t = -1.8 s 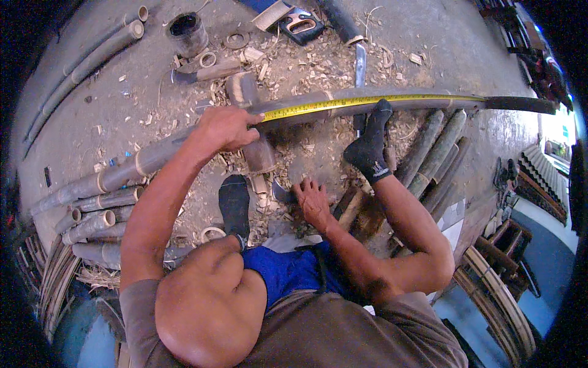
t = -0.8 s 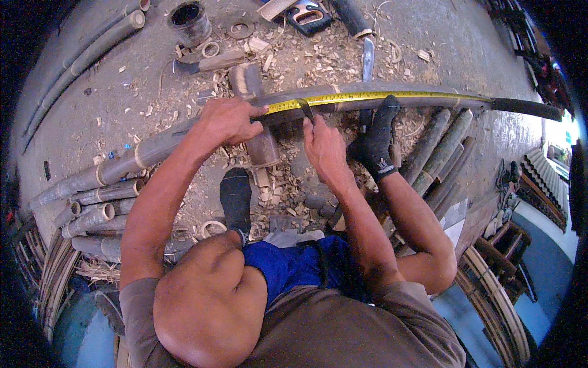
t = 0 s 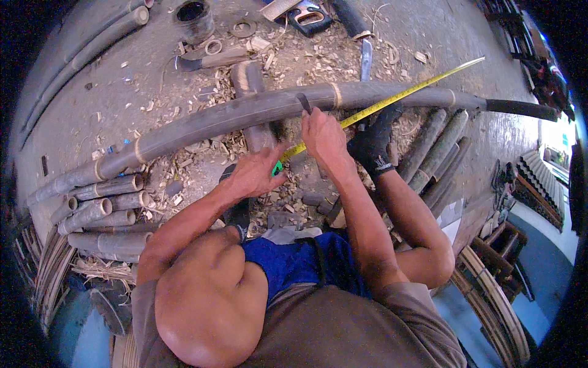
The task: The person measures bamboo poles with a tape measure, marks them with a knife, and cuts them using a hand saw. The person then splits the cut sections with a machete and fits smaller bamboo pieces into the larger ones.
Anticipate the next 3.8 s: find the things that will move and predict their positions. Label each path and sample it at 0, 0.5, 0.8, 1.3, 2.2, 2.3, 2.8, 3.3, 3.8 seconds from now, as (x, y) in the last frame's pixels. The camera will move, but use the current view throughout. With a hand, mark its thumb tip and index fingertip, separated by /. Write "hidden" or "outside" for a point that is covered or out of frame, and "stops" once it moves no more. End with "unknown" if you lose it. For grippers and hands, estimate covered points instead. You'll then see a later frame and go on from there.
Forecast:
long bamboo pole: (299, 100) (299, 100) (299, 100) (298, 96) (308, 95) stops
green and black tape measure: (275, 168) (276, 185) (278, 188) (266, 188) stops
short curved knife with wooden handle: (309, 112) (308, 110) (308, 111) (312, 115) (329, 170) stops
machete with black handle: (366, 75) (366, 75) (366, 75) (366, 75) (368, 72) (370, 74) (342, 149) (317, 137) (310, 122)
left hand: (282, 173)/(285, 143) (286, 193)/(284, 166) (286, 195)/(285, 170) (291, 108)/(279, 92) (294, 96)/(276, 85) (294, 97)/(276, 86) (291, 96)/(274, 86) (289, 96)/(274, 84) (284, 114)/(273, 88)
right hand: (304, 115)/(314, 122) (304, 113)/(313, 120) (304, 112)/(313, 120) (302, 118)/(311, 122) (353, 114)/(363, 111) (352, 116)/(363, 112) (328, 164)/(335, 164) (314, 184)/(323, 158) (309, 166)/(316, 136)

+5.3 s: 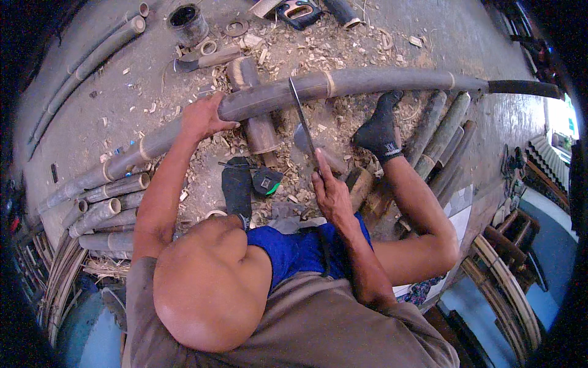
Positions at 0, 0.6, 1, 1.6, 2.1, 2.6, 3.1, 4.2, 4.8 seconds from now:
long bamboo pole: (299, 89) (301, 89) (301, 88) (299, 87) (315, 86) (297, 91) stops
green and black tape measure: (267, 182) (267, 182) (267, 182) (267, 182) (267, 182) (271, 179) (256, 167) (294, 141) (301, 143)
machete with black handle: (305, 127) (300, 108) (300, 110) (300, 174) (298, 163) stops
left hand: (235, 125)/(220, 96) (233, 126)/(220, 95) (235, 124)/(223, 95) (207, 136)/(199, 104) (231, 128)/(223, 95) (240, 123)/(228, 99) (250, 158)/(257, 154) (212, 145)/(214, 142) (166, 153)/(168, 150)
right hand: (313, 177)/(321, 149) (307, 145)/(312, 115) (307, 153)/(314, 125) (315, 209)/(317, 181) (330, 138)/(338, 130) (270, 187)/(266, 163) (256, 174)/(273, 133) (310, 148)/(308, 117) (331, 138)/(327, 117)

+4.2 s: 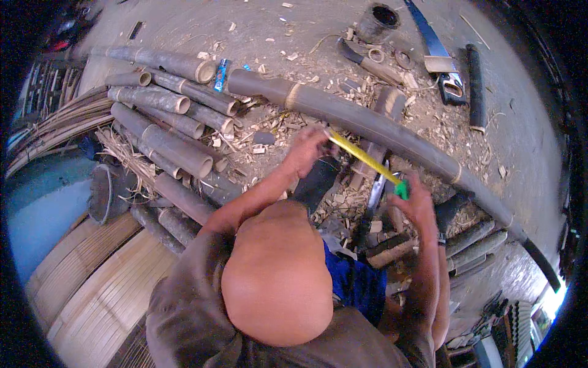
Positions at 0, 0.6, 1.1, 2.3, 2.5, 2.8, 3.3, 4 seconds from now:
long bamboo pole: (412, 147) (412, 147) (423, 152) (453, 171) stops
green and black tape measure: (401, 189) (409, 196) (389, 224) (371, 243) (367, 246) stops
machete with black handle: (374, 201) (374, 201) (374, 201) (374, 199) (403, 191) (420, 200) (390, 173) (391, 167)
left hand: (329, 134)/(330, 132) (282, 106)/(282, 104) (238, 98)/(251, 68) (356, 140)/(368, 110) (357, 142)/(371, 111) (365, 144)/(372, 113) (371, 139)/(370, 114) (372, 138)/(364, 118)
right hand: (395, 197)/(409, 174) (412, 201)/(420, 183) (375, 230)/(389, 207) (364, 222)/(367, 220) (383, 218)/(382, 217) (396, 212)/(395, 207) (372, 207)/(386, 189) (373, 205)/(387, 187)

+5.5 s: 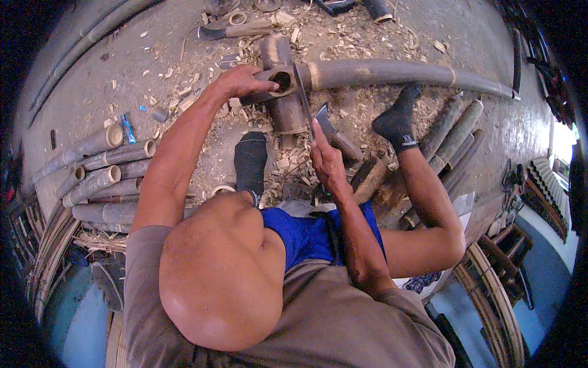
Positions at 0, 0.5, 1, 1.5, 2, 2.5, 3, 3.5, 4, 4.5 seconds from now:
long bamboo pole: (381, 72) (380, 72) (380, 72) (381, 72) (383, 74) (386, 76) (385, 75) (376, 69) (344, 71) (336, 77)
machete with black handle: (306, 103) (304, 100) (302, 95) (301, 102) (301, 96) (295, 74) (337, 161) (328, 158) (329, 152) (329, 152)
left hand: (276, 89)/(265, 82) (276, 89)/(264, 83) (276, 90)/(264, 82) (271, 100)/(264, 76) (271, 104)/(263, 73) (269, 103)/(264, 70) (263, 102)/(259, 73) (183, 122)/(181, 89) (161, 138)/(156, 107) (157, 137)/(155, 105)
right hand: (314, 145)/(317, 122) (314, 142)/(316, 120) (312, 142)/(315, 119) (312, 147)/(314, 120) (309, 143)/(313, 114) (301, 112)/(305, 88) (343, 189)/(345, 161) (338, 164)/(339, 148) (337, 134)/(345, 131) (345, 93)/(346, 61)

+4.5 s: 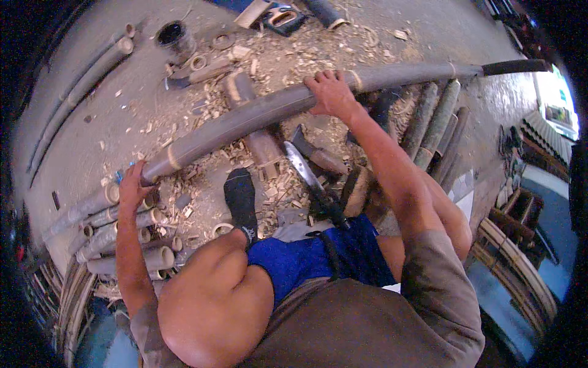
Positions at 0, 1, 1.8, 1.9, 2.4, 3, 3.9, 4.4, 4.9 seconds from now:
long bamboo pole: (301, 98) (319, 84) (308, 92) stops
green and black tape measure: hidden hidden hidden hidden hidden (475, 234) (239, 192) (275, 166) (261, 158)
left hand: (150, 189)/(142, 160) (191, 161)/(179, 129) (219, 170)/(200, 149) (222, 168)/(203, 148) (232, 172)/(217, 153) (232, 199)/(221, 184) (243, 180)/(248, 174) (190, 171)/(192, 170) (162, 161)/(162, 162)
right hand: (316, 110)/(309, 78) (376, 178)/(388, 159) (343, 198)/(347, 187) (340, 196)/(344, 186) (345, 199)/(351, 190) (446, 208)/(450, 195) (246, 197)/(249, 163) (299, 159)/(294, 136) (292, 144)/(289, 122)

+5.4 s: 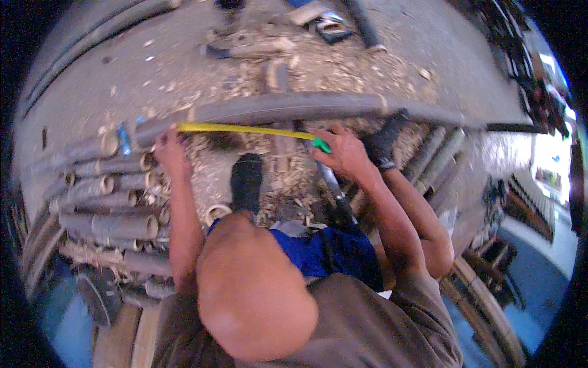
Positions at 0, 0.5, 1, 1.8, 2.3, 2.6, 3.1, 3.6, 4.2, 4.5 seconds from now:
long bamboo pole: (331, 104) (331, 104) (331, 104) (338, 106) (342, 105) (338, 104) (319, 94) (332, 107) (322, 107) (318, 106)
green and black tape measure: (322, 144) (392, 133) (387, 106) (355, 154) (309, 205) stops
left hand: (175, 126)/(172, 126) (169, 126)/(164, 126) (166, 124)/(163, 123) (190, 132)/(183, 122) (244, 127)/(244, 94) (236, 127)/(238, 92) (219, 116)/(224, 80) (262, 126)/(263, 93) (249, 129)/(251, 93) (172, 139)/(169, 100)
right hand: (320, 152)/(318, 130) (382, 137)/(386, 127) (365, 106)/(380, 104) (343, 156)/(356, 144) (296, 184)/(312, 182) (281, 148)/(304, 140) (325, 117)/(340, 103) (375, 121)/(378, 93) (352, 121)/(355, 91) (352, 122)/(363, 100)

